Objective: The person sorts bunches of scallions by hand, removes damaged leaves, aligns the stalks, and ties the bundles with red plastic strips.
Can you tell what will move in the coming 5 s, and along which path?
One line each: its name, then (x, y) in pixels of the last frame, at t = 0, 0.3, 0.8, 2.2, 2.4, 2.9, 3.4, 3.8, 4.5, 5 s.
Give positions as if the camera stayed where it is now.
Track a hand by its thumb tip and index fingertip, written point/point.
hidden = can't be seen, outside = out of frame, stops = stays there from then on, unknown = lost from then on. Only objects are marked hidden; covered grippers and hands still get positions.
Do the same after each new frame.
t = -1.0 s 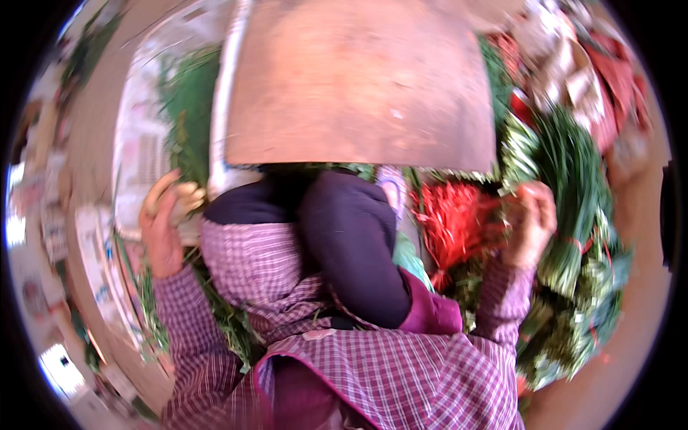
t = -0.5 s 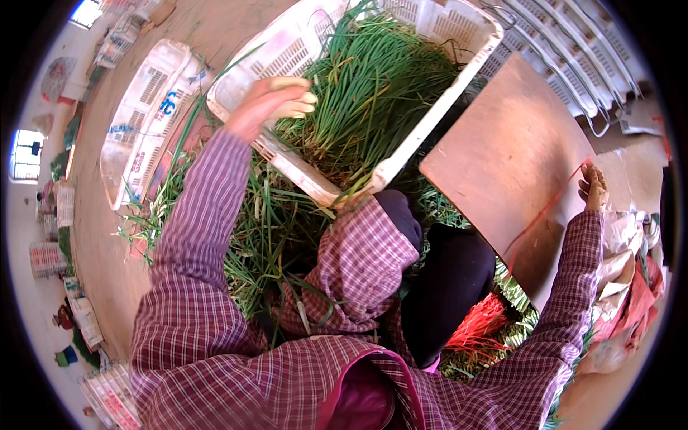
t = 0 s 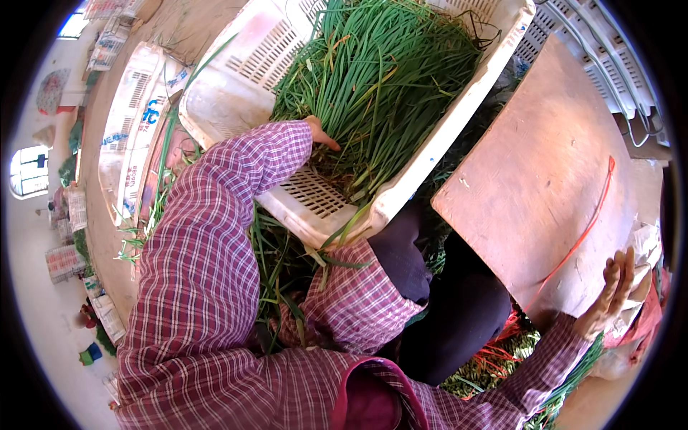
bunch of green scallions: (371, 91) (355, 81) (356, 83) (397, 116) (406, 124) (401, 119) (400, 119) (397, 117) (307, 73) (198, 186)
left hand: (338, 151)/(314, 126) (336, 140)/(311, 130) (337, 142)/(313, 128) (368, 177)/(356, 159) (382, 183)/(364, 172) (381, 182)/(368, 168) (389, 181)/(385, 174) (385, 179)/(380, 170) (265, 139)/(287, 144) (222, 322)/(221, 254)
right hand: (622, 270)/(631, 252) (595, 264)/(604, 247) (580, 257)/(589, 241) (583, 253)/(587, 239) (582, 255)/(586, 240) (578, 254)/(582, 240) (574, 251)/(578, 238) (574, 251)/(578, 238) (575, 244)/(580, 217) (219, 275)/(197, 201)

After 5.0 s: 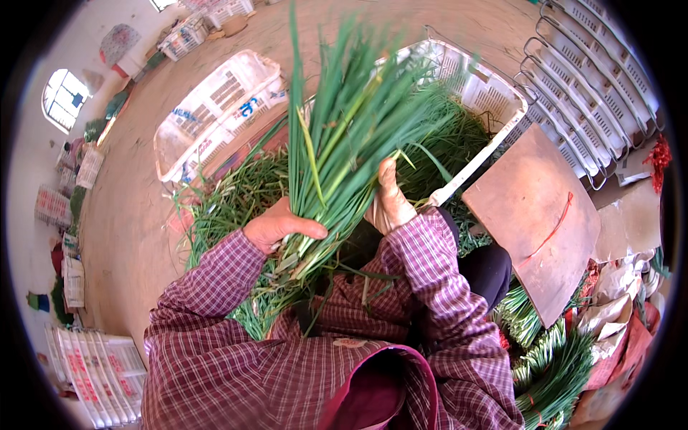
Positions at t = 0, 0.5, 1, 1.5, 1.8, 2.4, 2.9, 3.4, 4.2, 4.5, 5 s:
bunch of green scallions: (344, 145) (336, 194) (267, 180) (244, 178) (250, 188) (231, 164) (226, 116) (190, 103) (202, 92) (212, 89) (207, 77)
withered scallion leaf: hidden hidden hidden hidden hidden hidden (269, 211) (295, 204) hidden hidden hidden
left hand: (323, 236)/(329, 198) (293, 280)/(288, 254) (269, 270)/(251, 219) (213, 201)/(181, 118) (248, 149)/(254, 111) (159, 66)/(175, 61) (139, 55)/(147, 48) (117, 70)/(123, 63) (123, 55)/(130, 49) (125, 55)/(131, 49) (128, 53)/(135, 46)
right hand: (390, 163)/(347, 149) (375, 139)/(354, 133) (242, 39)/(234, 51) (189, 93)/(191, 98) (160, 68)/(164, 73) (246, 114)/(234, 117) (274, 199)/(259, 200) (332, 248)/(335, 242) (316, 201)/(328, 201) (279, 191)/(295, 173) (298, 225)/(314, 201)

